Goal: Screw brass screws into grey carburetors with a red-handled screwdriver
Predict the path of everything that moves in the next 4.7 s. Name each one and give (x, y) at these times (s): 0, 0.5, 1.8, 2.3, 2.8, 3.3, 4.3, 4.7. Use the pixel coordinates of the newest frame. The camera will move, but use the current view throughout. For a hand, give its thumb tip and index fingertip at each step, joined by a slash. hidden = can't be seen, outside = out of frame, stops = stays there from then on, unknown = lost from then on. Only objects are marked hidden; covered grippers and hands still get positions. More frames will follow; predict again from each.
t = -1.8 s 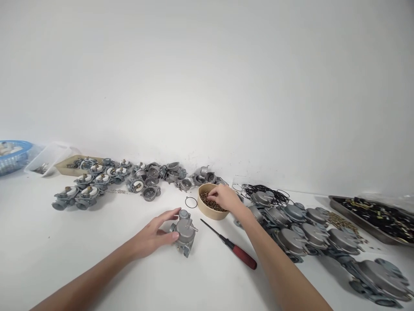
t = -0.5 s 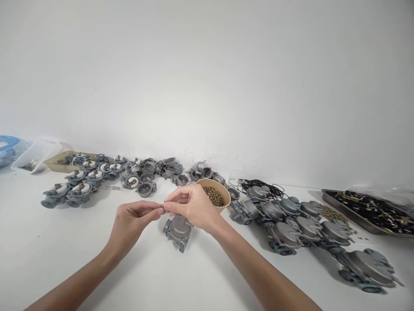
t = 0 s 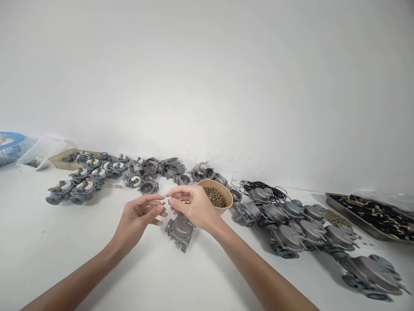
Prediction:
red-handled screwdriver: (233, 244) (233, 244) (232, 246) (228, 223) (213, 204) (210, 204) stops
left hand: (164, 204)/(164, 199) (167, 204)/(163, 206) (173, 229)/(172, 232) (176, 238)/(176, 223) (176, 249)/(189, 221) (175, 248)/(188, 222) (182, 247)/(188, 223) (182, 246)/(188, 223)
right hand: (168, 202)/(165, 198) (192, 191)/(189, 192) (211, 217)/(211, 219) (233, 225)/(231, 217) (219, 198)/(219, 202) (214, 198)/(215, 201) (202, 207)/(198, 188) (200, 209)/(196, 189)

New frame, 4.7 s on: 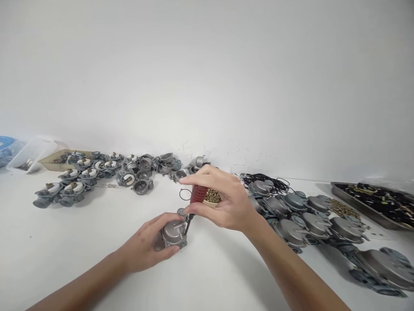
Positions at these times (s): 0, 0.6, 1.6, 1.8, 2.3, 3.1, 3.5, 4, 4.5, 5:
red-handled screwdriver: (195, 202) (196, 201) (192, 202) (196, 202) (199, 192) (190, 197) (189, 202) stops
left hand: (175, 245)/(181, 220) (176, 244)/(182, 218) (175, 244)/(182, 218) (174, 244)/(182, 218) (179, 260)/(177, 216) (172, 242)/(176, 220) stops
right hand: (186, 206)/(180, 184) (187, 209)/(182, 185) (191, 206)/(179, 184) (187, 208)/(184, 186) (198, 192)/(193, 162) (185, 196)/(179, 170) (196, 200)/(179, 173) (189, 210)/(178, 183) (191, 205)/(183, 180) (197, 200)/(182, 181)

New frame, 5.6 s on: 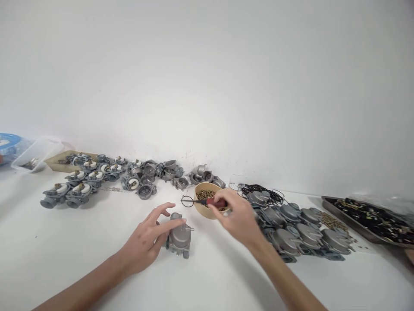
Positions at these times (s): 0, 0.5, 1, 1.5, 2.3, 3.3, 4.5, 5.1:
red-handled screwdriver: (210, 203) (200, 221) stops
grey carburetor: (179, 237) (178, 238) (192, 253) (396, 298) (366, 278) stops
grey carburetor with white float: (78, 194) (78, 194) (78, 194) (95, 200) (125, 211) (169, 249) (171, 235) (175, 237)
grey carburetor bowl cover: (146, 192) (146, 192) (146, 192) (146, 192) (146, 192) (154, 188) (173, 229) (176, 233)
left hand: (164, 226)/(183, 222) (163, 225)/(176, 220) (142, 199)/(145, 191) (100, 188)/(90, 181) (126, 218)/(137, 202) (168, 268)/(178, 232) (174, 255)/(173, 207) (166, 244)/(171, 208)
right hand: (212, 202)/(215, 206) (203, 222)/(196, 216) (189, 265)/(187, 234) (372, 287)/(388, 279) (389, 287)/(397, 255) (150, 199)/(157, 180) (199, 193)/(196, 185) (205, 201)/(205, 199)

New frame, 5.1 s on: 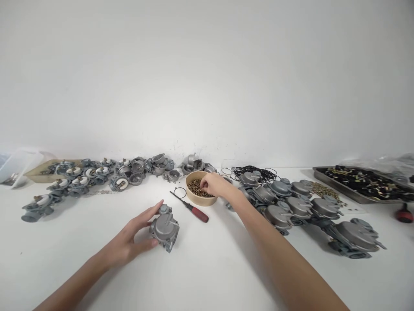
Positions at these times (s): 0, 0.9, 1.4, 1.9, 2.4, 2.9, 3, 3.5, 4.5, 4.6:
left hand: (157, 237)/(160, 201) (152, 224)/(152, 218) (149, 217)/(150, 215) (152, 222)/(153, 225) (152, 226)/(153, 229) (151, 227)/(152, 231) (151, 228)/(153, 231) (152, 229)/(154, 231) (167, 240)/(168, 214) (167, 239)/(168, 214)
right hand: (198, 189)/(198, 186) (161, 213)/(153, 222) (165, 209)/(164, 216) (190, 225)/(186, 231) (172, 253)/(178, 241) (184, 261)/(172, 271) (184, 260)/(174, 274) (186, 248)/(181, 258) (181, 224)/(175, 229) (181, 225)/(175, 231)

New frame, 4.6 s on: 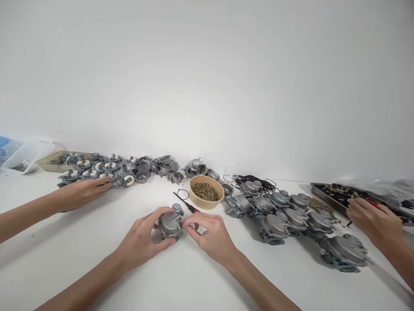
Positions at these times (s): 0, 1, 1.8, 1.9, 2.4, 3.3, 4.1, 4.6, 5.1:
red-handled screwdriver: (193, 210) (197, 213) (196, 190) (195, 190) (193, 192) (190, 196) (189, 199) (187, 197) (198, 187)
left hand: (172, 237)/(174, 213) (167, 238)/(174, 218) (172, 244)/(175, 220) (172, 244)/(175, 221) (172, 244)/(175, 221) (168, 245)/(174, 221) (167, 246)/(174, 221) (166, 246)/(174, 221) (175, 259)/(168, 214)
right hand: (186, 224)/(181, 230) (201, 219)/(203, 220) (203, 179)/(193, 178) (201, 180)/(192, 179) (196, 182)/(184, 176) (183, 205)/(174, 185) (185, 203)/(174, 184) (187, 204)/(176, 188) (198, 191)/(195, 167)

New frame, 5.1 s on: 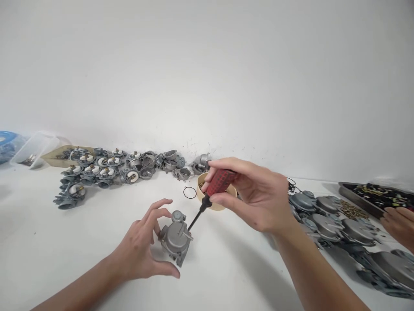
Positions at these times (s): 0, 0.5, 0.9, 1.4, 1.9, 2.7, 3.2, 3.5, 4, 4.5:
red-handled screwdriver: (211, 194) (189, 211) (182, 210) (178, 217) (184, 213) (183, 219) (179, 219) (181, 219) (189, 221) (184, 217)
left hand: (181, 272)/(173, 217) (179, 260)/(180, 225) (180, 258)/(180, 225) (176, 251)/(182, 225) (176, 251)/(184, 227) (178, 252)/(182, 227) stops
right hand: (210, 197)/(207, 167) (186, 214)/(177, 188) (189, 212)/(169, 182) (172, 221)/(162, 208) (179, 223)/(163, 191) (172, 226)/(164, 209) (180, 224)/(163, 206) (180, 225)/(162, 206) (173, 230)/(171, 214) (183, 225)/(168, 200)

